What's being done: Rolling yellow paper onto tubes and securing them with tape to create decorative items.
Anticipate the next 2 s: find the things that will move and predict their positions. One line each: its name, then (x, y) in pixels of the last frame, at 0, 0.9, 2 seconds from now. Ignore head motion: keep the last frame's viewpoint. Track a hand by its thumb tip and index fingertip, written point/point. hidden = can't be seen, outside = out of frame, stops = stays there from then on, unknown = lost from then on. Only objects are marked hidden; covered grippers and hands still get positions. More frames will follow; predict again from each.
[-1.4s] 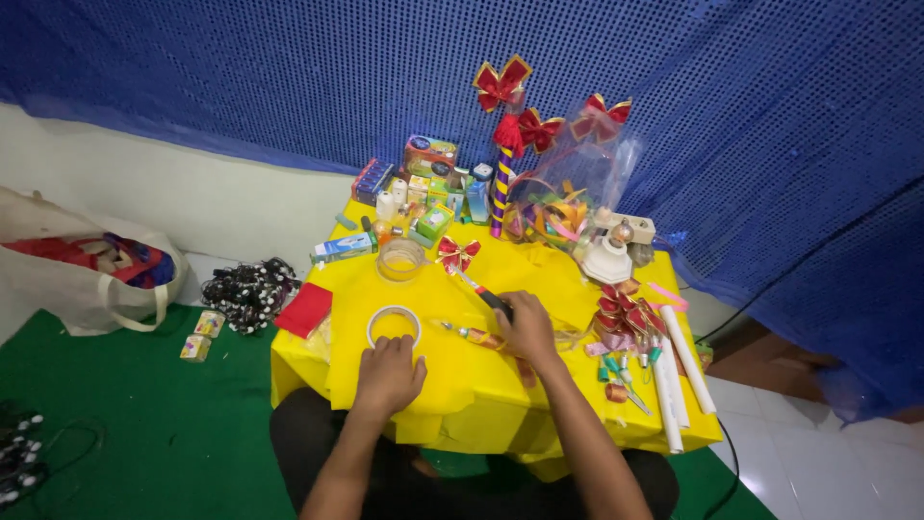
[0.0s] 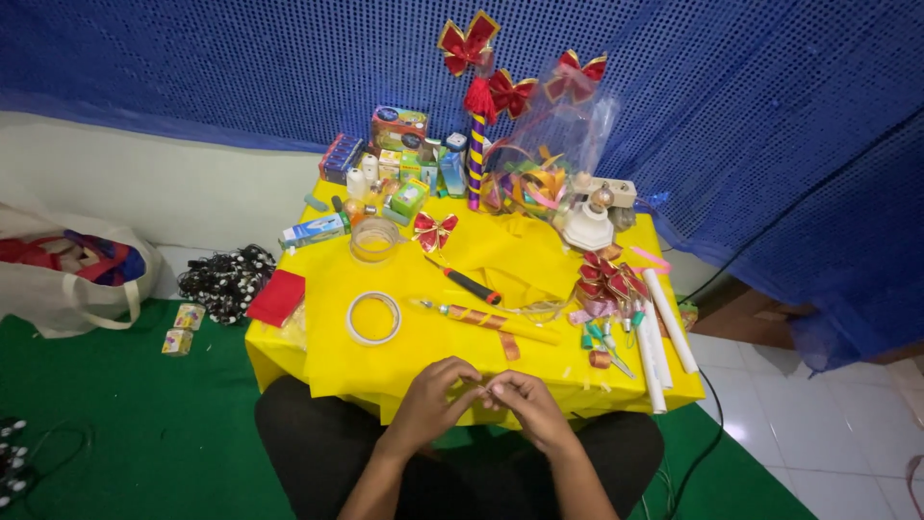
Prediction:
right hand: (497, 387)/(486, 393) (495, 409)/(490, 409) (503, 396)/(500, 397)

